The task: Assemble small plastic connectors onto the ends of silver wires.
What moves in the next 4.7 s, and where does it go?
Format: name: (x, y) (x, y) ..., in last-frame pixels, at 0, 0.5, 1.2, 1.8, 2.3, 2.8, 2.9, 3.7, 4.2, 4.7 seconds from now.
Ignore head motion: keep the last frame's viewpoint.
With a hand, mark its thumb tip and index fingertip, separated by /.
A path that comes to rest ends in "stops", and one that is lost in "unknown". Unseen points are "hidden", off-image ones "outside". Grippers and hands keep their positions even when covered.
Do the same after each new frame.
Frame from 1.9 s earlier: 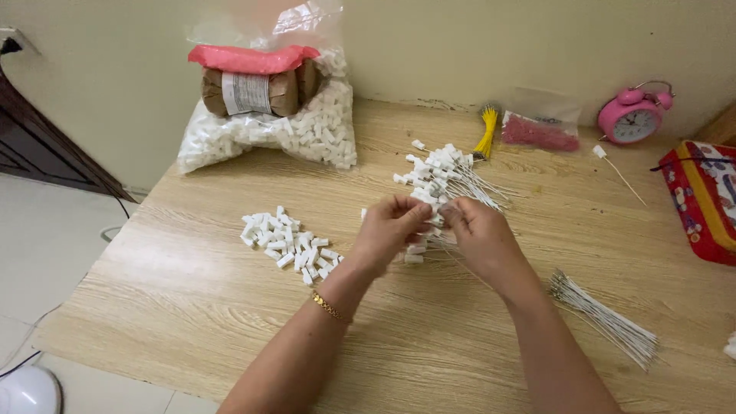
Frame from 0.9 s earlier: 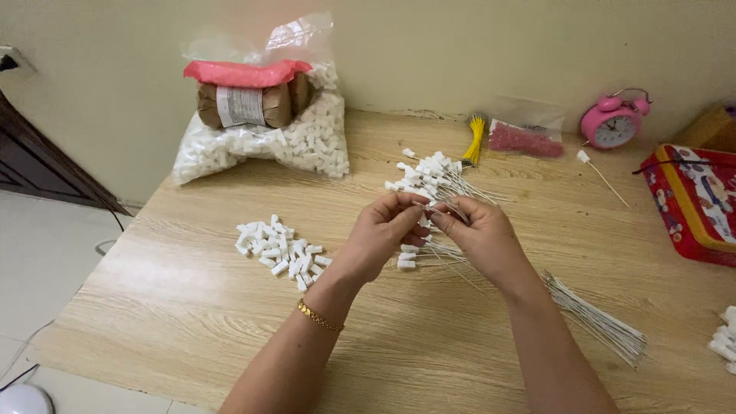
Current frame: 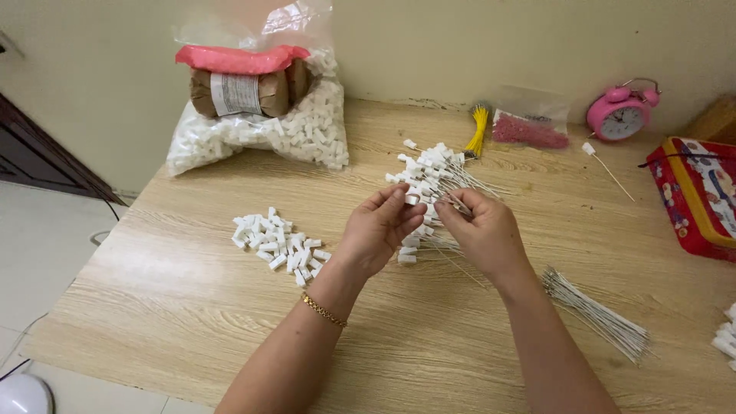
small bunch of silver wires: (455, 202) (453, 203) (453, 206) (440, 211) (431, 207) (468, 190) (460, 191) (451, 206) (453, 203) (449, 208)
white plastic connector: hidden hidden hidden hidden hidden hidden hidden (412, 197) (416, 202) (424, 205)
left hand: (396, 192)/(404, 188) (396, 187)/(407, 199) (406, 196)/(411, 191) (409, 203)/(411, 200) (394, 213)/(387, 186) (319, 242)/(315, 236) (320, 241)/(315, 236) (404, 198)/(405, 185) (405, 201)/(407, 195) (411, 205)/(412, 200)
right hand: (440, 207)/(438, 206) (442, 203)/(434, 208) (443, 209)/(436, 215) (433, 221)/(433, 223) (435, 215)/(431, 226) (454, 193)/(452, 199) (449, 193)/(450, 209) (439, 217)/(432, 217) (444, 214)/(439, 215) (434, 220)/(433, 220)

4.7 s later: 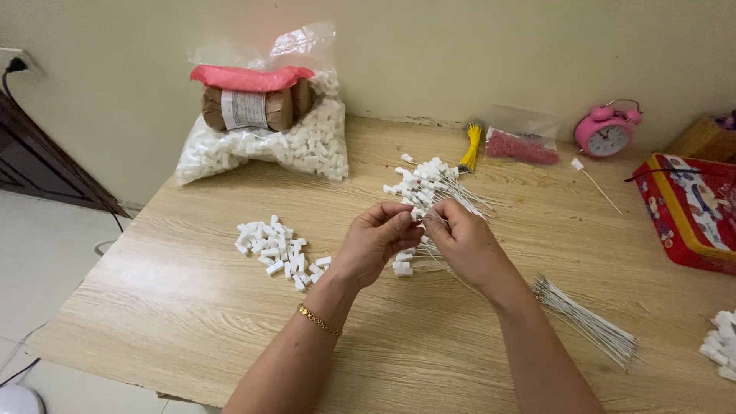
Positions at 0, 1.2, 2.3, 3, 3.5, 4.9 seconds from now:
small bunch of silver wires: (440, 216) (443, 197) (447, 210) (436, 217) (452, 214) (440, 212)
left hand: (405, 213)/(406, 209) (334, 246)/(331, 246) (405, 203)/(412, 198) (405, 208)/(413, 208) (413, 221)/(415, 209) (333, 254)/(334, 234)
right hand: (426, 227)/(426, 228) (436, 203)/(437, 208) (439, 216)/(433, 216) (425, 225)/(421, 223) (440, 224)/(442, 225) (437, 222)/(431, 224)

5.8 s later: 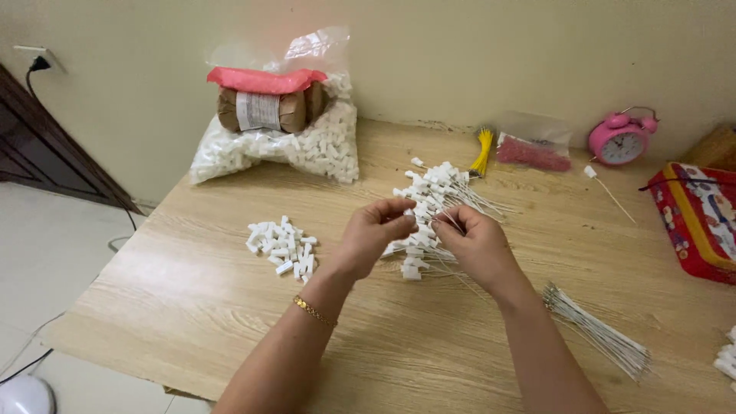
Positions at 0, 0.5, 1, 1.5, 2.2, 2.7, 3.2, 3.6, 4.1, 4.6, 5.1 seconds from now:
white plastic connector: (411, 213) (425, 223) (413, 218) (415, 219) (421, 225) hidden hidden hidden hidden hidden hidden
left hand: (414, 223)/(413, 202) (421, 225)/(423, 217) (401, 209)/(407, 208) (403, 209)/(407, 212) (411, 220)/(410, 223) (346, 274)/(344, 254) (344, 274)/(337, 265) (389, 225)/(395, 213) (424, 226)/(428, 219) (424, 229)/(428, 221) (420, 224)/(424, 222)

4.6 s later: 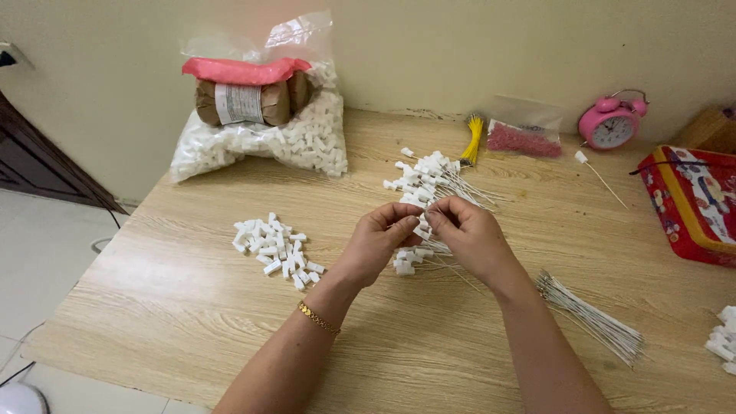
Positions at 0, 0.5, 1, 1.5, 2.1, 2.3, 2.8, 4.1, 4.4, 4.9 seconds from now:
left hand: (415, 219)/(419, 211) (411, 214)/(415, 212) (414, 219)/(414, 204) (403, 216)/(407, 201) (403, 218)/(405, 208) (406, 218)/(409, 210) (342, 237)/(340, 215) (401, 218)/(401, 208) stops
right hand: (430, 219)/(426, 218) (427, 217)/(425, 222) (431, 223)/(430, 216) (430, 225)/(432, 218) (429, 228)/(428, 226) (427, 228)/(428, 227) (430, 232)/(427, 233) (427, 231)/(426, 223) stops

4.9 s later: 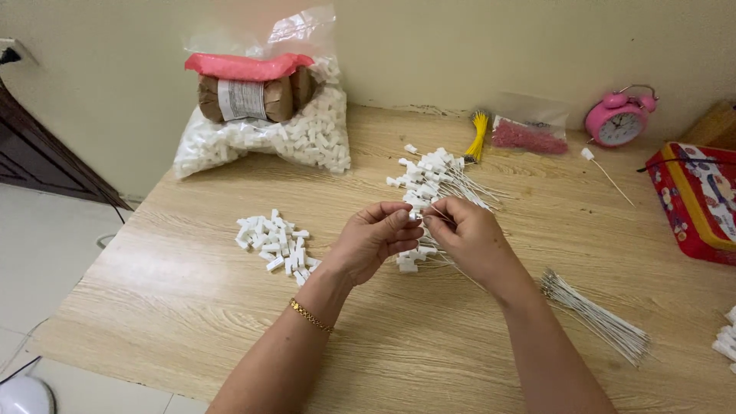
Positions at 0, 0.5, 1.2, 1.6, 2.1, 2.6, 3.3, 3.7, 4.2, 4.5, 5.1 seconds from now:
small bunch of silver wires: (440, 214) (428, 219) (440, 207) (440, 207) (443, 210) (440, 212) (440, 211) (438, 213) (438, 213) (439, 213) (479, 199)
white plastic connector: hidden hidden hidden (417, 205) (419, 210) (420, 212) (417, 208) (420, 210) (421, 212) (420, 210) (400, 201)
left hand: (402, 213)/(406, 208) (401, 220)/(399, 204) (350, 278)/(344, 271) (404, 201)/(414, 200) (410, 196)/(418, 203) (416, 198)/(419, 211) (409, 194)/(415, 205) (412, 200)/(414, 211) (414, 199)/(417, 210) (413, 196)/(419, 207) (389, 198)/(396, 195)
right hand: (432, 226)/(427, 220) (428, 227)/(427, 224) (431, 212)/(441, 208) (434, 212)/(432, 206) (443, 217)/(441, 217) (439, 218)/(433, 222) (435, 217)/(432, 219) (433, 222)/(432, 224) (437, 219)/(438, 221) (438, 220)/(436, 219) (476, 202)/(478, 201)

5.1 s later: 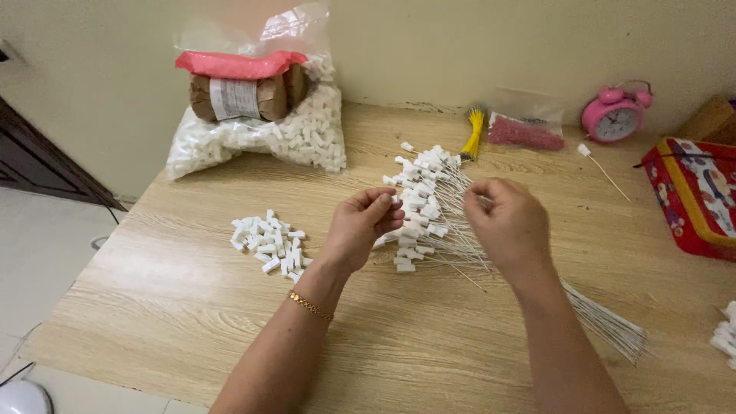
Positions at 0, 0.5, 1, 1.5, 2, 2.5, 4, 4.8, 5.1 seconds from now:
small bunch of silver wires: (474, 195) (444, 205) (440, 210) (437, 211) (434, 213) hidden hidden hidden hidden
white plastic connector: (396, 199) (412, 202) (416, 207) (419, 209) (422, 208) hidden hidden hidden hidden
thick bunch of silver wires: (593, 312) (593, 312) (593, 312) (593, 312) (593, 312) (593, 312) (562, 290) (578, 275) (579, 277)
left hand: (384, 196)/(391, 193) (400, 197)/(408, 193) (404, 202)/(412, 198) (407, 203)/(412, 201) (416, 208)/(414, 202) (380, 207)/(386, 200) (180, 324)/(173, 311) (350, 280)/(348, 272) (327, 330)/(332, 309)
right hand: (471, 198)/(473, 197) (439, 213)/(440, 211) (434, 216)/(436, 215) (432, 216)/(430, 216) (438, 219)/(433, 217) (561, 282)/(569, 263) (570, 296)/(578, 292) (581, 280)/(591, 276) (582, 283)/(591, 277)

